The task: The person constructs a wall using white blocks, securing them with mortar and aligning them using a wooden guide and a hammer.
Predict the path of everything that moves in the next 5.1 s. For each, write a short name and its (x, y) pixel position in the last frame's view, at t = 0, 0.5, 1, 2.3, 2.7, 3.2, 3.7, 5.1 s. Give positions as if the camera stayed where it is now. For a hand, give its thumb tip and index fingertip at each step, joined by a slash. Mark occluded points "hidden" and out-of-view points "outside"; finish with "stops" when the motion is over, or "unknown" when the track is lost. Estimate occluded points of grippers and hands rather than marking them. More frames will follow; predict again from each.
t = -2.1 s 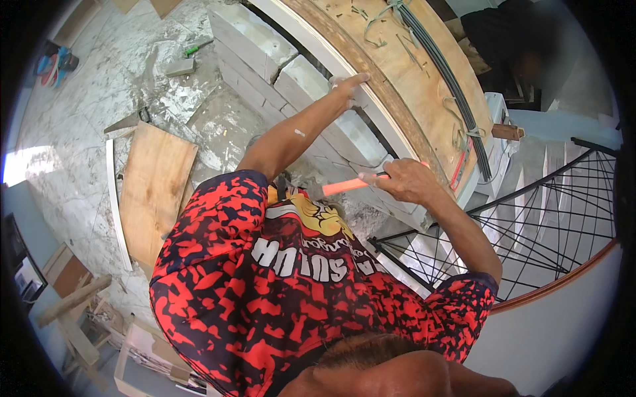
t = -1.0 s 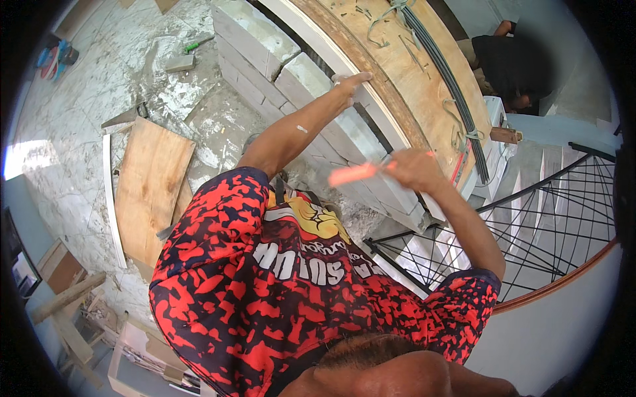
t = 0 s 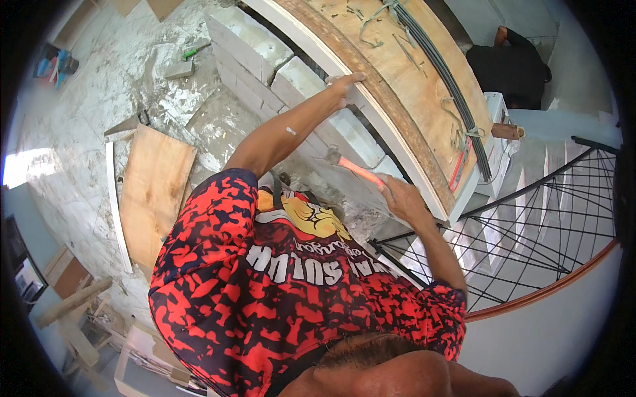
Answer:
orange-handled hammer: (366, 175) (358, 199) (331, 194) (298, 105) (285, 122) (314, 85) (284, 122) (321, 80)
left hand: (365, 74)/(357, 78) (343, 95)/(332, 99) (316, 79)/(351, 82) (340, 74)/(364, 82) stops
right hand: (380, 189)/(381, 177) (347, 217)/(348, 210) (312, 189)/(318, 188) (302, 90)/(303, 86) (298, 109)/(301, 104) (312, 77)/(310, 73) (304, 95)/(308, 107) (313, 82)/(310, 73)

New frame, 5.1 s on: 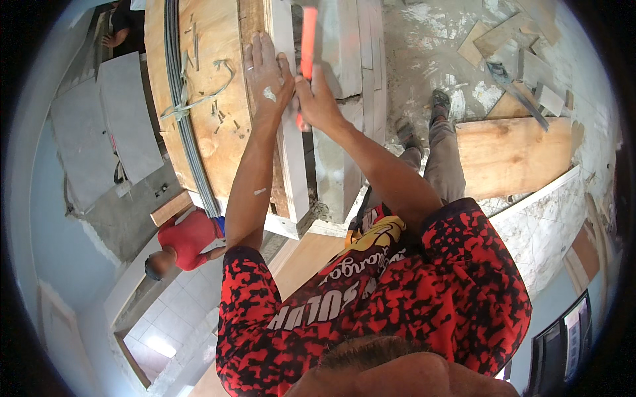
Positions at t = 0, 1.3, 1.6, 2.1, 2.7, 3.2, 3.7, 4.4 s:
orange-handled hammer: (307, 62) (310, 57) (308, 60) (404, 46) (364, 48) (373, 47) (347, 57) (359, 48)
right hand: (316, 66)/(312, 77) (317, 66)/(329, 59) (322, 64)/(330, 61) (349, 56)/(349, 59) (338, 63)/(337, 64) (344, 51)/(341, 54) (326, 68)/(329, 70) (319, 68)/(323, 68)

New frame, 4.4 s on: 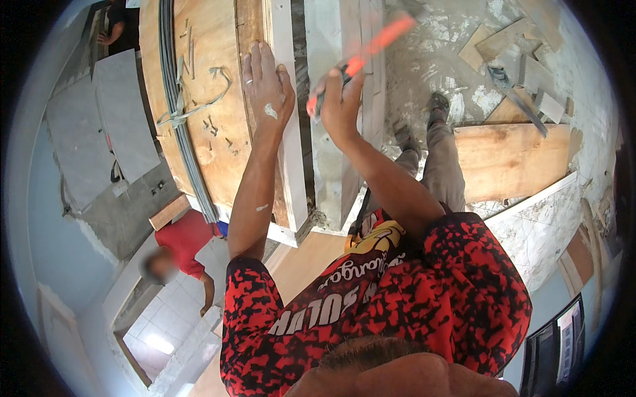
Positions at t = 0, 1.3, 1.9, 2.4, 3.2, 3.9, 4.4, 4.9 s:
orange-handled hammer: (363, 58) (508, 70) (344, 12) (297, 172) (299, 174) (215, 66) (178, 31) (174, 24)
left hand: (280, 68)/(264, 45) (287, 59)/(266, 43) (300, 156)/(277, 159) (305, 218)/(309, 220) (315, 216)/(312, 200) (305, 212)/(309, 201) (299, 214)/(303, 201) (298, 216)/(299, 197)
right hand: (320, 77)/(324, 77) (505, 101)/(509, 100) (403, 39)/(395, 26) (320, 135)/(291, 144) (311, 136)/(293, 145) (244, 37)/(225, 39) (198, 2)/(183, 4) outside

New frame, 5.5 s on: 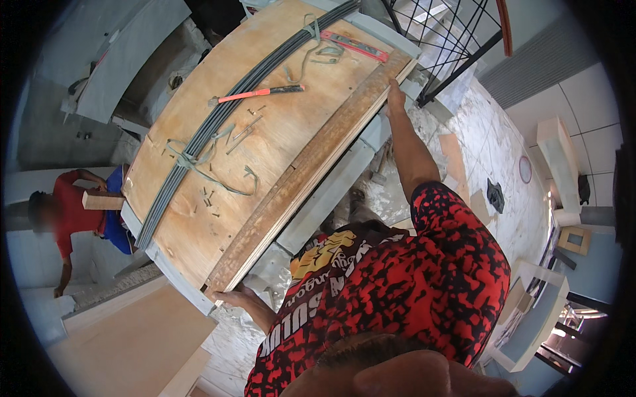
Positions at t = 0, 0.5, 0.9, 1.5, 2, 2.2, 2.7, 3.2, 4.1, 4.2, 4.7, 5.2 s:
left hand: (211, 296)/(213, 280) (213, 294)/(215, 281) (215, 296)/(217, 284) (313, 228)/(309, 213) (339, 147)/(349, 121) (340, 145)/(346, 118) (333, 142)/(333, 116) (339, 134)/(340, 111) (447, 216)/(449, 212) (461, 218)/(462, 216) (445, 197)/(441, 196) (409, 259)/(409, 256)
right hand: (392, 78)/(386, 85) (394, 79)/(389, 83) (397, 76)/(392, 79) (404, 236)/(406, 238) (405, 273)/(402, 274) (392, 283)/(389, 285) (441, 258)/(440, 257) (429, 249)/(429, 246) (384, 293)/(380, 292) (381, 291)/(376, 289) (344, 266)/(339, 262) (342, 321)/(338, 318)

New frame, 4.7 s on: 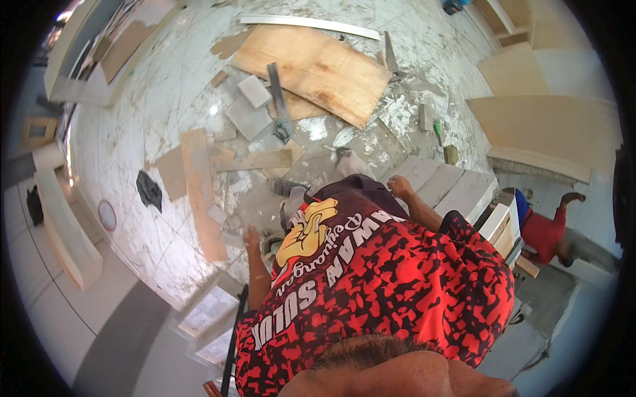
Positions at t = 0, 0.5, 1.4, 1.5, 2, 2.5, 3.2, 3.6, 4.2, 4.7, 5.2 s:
long white-faced plywood strip: (311, 23) (311, 23) (311, 23) (311, 23) (311, 23) outside (322, 199) (364, 243) (353, 361) (394, 285) (414, 272)
left hand: (250, 225)/(250, 224) (307, 167)/(300, 165) (281, 132)/(279, 135) (298, 145)/(296, 149) (407, 126)/(406, 136) (413, 121)/(410, 133) (341, 195)/(332, 187) (369, 256)/(357, 254) (400, 336)/(401, 337) (441, 293)/(441, 308) (426, 269)/(420, 285)
right hand: (387, 181)/(387, 182) (396, 113)/(396, 114) (415, 78)/(415, 80) (408, 54)/(408, 55) (343, 38)/(333, 28) (344, 23)/(342, 22) (318, 63)/(319, 63) (275, 122)/(277, 120) (348, 316)/(346, 319) (375, 363)/(372, 367) (350, 311)/(346, 326)

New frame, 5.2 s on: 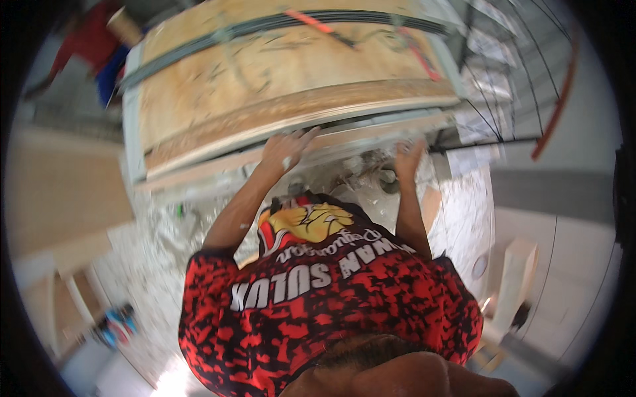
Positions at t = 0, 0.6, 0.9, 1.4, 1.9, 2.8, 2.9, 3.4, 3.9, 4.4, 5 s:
long white-faced plywood strip: (313, 149) (345, 119) (343, 116) (319, 119) (296, 125) (257, 137) (257, 135) (272, 128) (295, 124) (355, 111) (388, 108)
left hand: (299, 147)/(315, 128) (305, 130)/(319, 120) (317, 128)/(322, 122) (284, 138)/(291, 129) (267, 143)/(276, 129) (162, 173)/(153, 181) (162, 174)/(153, 181) (154, 180)/(152, 181) (152, 177)/(150, 180) (191, 143)/(172, 153) (322, 123)/(324, 103)
right hand: (399, 142)/(415, 132) (386, 121)/(392, 113) (391, 116)/(396, 109) (395, 115)/(399, 107) (383, 117)/(384, 103) (370, 116)/(370, 103) (369, 117)/(370, 104) (371, 117)/(371, 104) (368, 122)/(368, 108) (360, 124)/(356, 107) (418, 112)/(423, 106)

